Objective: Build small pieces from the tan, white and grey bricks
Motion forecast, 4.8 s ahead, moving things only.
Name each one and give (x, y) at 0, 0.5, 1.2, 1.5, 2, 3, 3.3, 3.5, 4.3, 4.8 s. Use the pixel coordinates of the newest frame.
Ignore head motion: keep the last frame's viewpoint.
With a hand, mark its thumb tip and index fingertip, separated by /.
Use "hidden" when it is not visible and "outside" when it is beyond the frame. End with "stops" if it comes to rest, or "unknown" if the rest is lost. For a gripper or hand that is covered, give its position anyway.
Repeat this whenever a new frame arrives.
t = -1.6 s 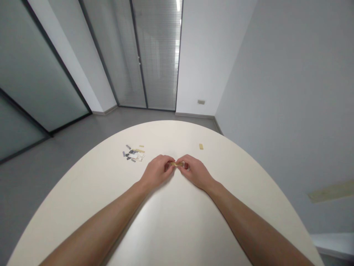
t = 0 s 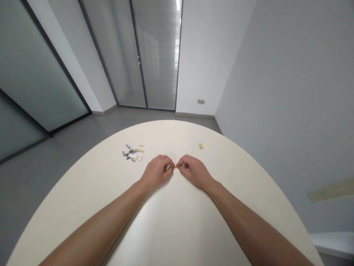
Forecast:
small tan brick assembly: (175, 166) (176, 166) (175, 158) (176, 158) (188, 149) (197, 146) stops
left hand: (170, 167)/(173, 168) (172, 167)/(174, 169) (171, 164)/(176, 160) (170, 164)/(174, 162) stops
right hand: (181, 167)/(178, 167) (180, 168)/(179, 168) (180, 165)/(176, 163) (181, 165)/(176, 163) (183, 162)/(182, 156) (188, 159)/(192, 149) stops

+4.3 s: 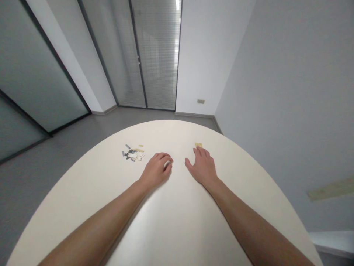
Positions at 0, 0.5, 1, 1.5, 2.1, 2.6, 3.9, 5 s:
left hand: (169, 165)/(173, 162) (169, 164)/(173, 162) (169, 165)/(173, 162) (169, 164)/(173, 162) (169, 164)/(173, 163) (167, 163)/(168, 160) (166, 161)/(165, 155) (175, 172)/(182, 170)
right hand: (188, 158)/(193, 150) (188, 158)/(194, 150) (187, 158)/(194, 150) (187, 158)/(194, 149) (185, 160)/(184, 153) (185, 160)/(184, 153) (185, 160)/(184, 153) (184, 161)/(178, 156)

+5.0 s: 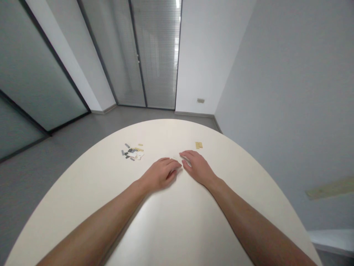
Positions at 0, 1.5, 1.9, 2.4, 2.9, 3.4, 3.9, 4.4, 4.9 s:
left hand: (175, 172)/(182, 169) (172, 165)/(173, 166) (172, 165)/(173, 166) (171, 165)/(173, 165) (172, 164)/(173, 166) (172, 164)/(173, 165) (174, 164)/(173, 165) (174, 164)/(173, 166) (173, 165)/(171, 168)
right hand: (184, 161)/(178, 155) (181, 166)/(178, 167) (180, 166)/(178, 167) (180, 166)/(177, 164) (181, 165)/(178, 164) (182, 165)/(177, 163) (181, 165)/(178, 164) (183, 165)/(178, 164) (182, 164)/(178, 161)

